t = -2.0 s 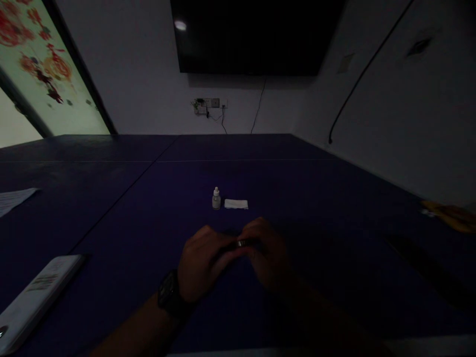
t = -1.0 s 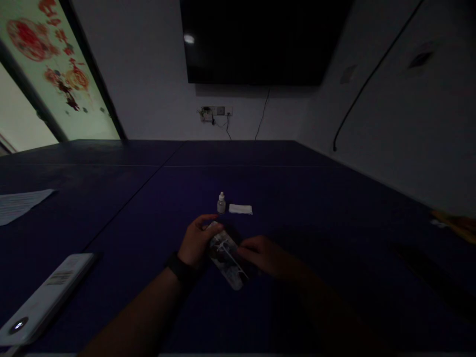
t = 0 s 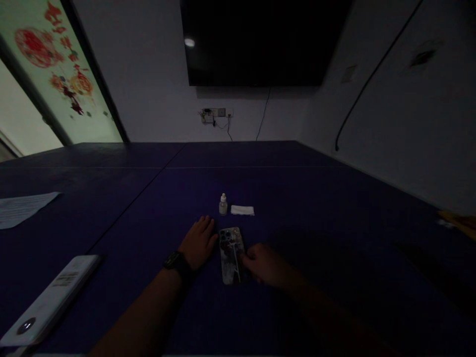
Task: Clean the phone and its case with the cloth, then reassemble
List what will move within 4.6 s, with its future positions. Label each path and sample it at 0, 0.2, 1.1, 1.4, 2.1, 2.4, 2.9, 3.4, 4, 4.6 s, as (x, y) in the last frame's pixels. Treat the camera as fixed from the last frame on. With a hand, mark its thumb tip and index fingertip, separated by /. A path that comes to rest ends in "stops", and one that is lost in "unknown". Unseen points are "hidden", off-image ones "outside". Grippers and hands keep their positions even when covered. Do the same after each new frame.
left hand: (218, 236)/(216, 222) (224, 246)/(221, 229) (219, 236)/(218, 221) (220, 236)/(219, 220) (221, 236)/(218, 220) (220, 234)/(218, 219) (216, 239)/(217, 224) (214, 243)/(216, 228) stops
right hand: (238, 256)/(248, 273) (241, 257)/(247, 271) (243, 237)/(242, 221) (242, 236)/(241, 221) (243, 233)/(240, 219) (242, 233)/(240, 219) (245, 234)/(240, 226) stops

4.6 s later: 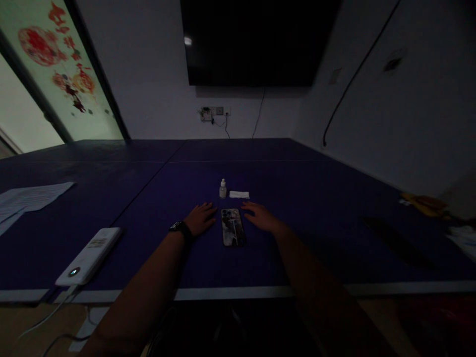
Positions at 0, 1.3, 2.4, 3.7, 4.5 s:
phone in a patterned case: (232, 227) (231, 229) (234, 206) (235, 206) (238, 205)
left hand: (215, 220)/(217, 209) (228, 220)/(226, 215) (226, 206)/(228, 201) (231, 206)/(233, 206) (235, 208)/(240, 205)
right hand: (244, 216)/(238, 209) (225, 230)/(234, 213) (237, 203)/(238, 200) (237, 203)/(235, 202) (236, 206)/(239, 204)

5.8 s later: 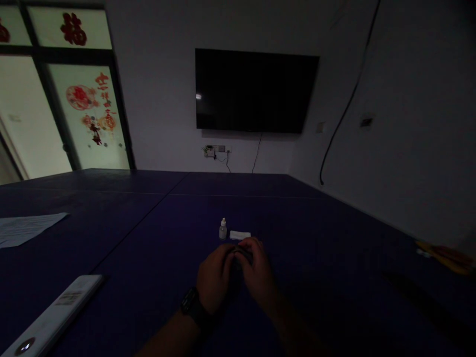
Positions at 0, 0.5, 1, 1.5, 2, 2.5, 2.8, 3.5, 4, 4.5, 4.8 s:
phone in a patterned case: (238, 254) (237, 255) (238, 256) (239, 255) (241, 254) (243, 261) (242, 258) (233, 255) (227, 263) stops
left hand: (232, 254)/(239, 251) (233, 255)/(236, 254) (232, 255)/(234, 255) (233, 257)/(237, 255) (234, 257)/(239, 253) (236, 261)/(241, 257) (234, 258)/(239, 255) (230, 261)/(231, 245) (223, 259)/(224, 261) stops
right hand: (239, 252)/(239, 248) (237, 256)/(238, 251) (238, 255)/(237, 252) (241, 257)/(239, 253) (241, 255)/(238, 252) (240, 261)/(243, 257) (239, 257)/(243, 252) (237, 251)/(229, 246) (230, 263)/(226, 260) (230, 264)/(227, 264) (230, 264)/(227, 264)

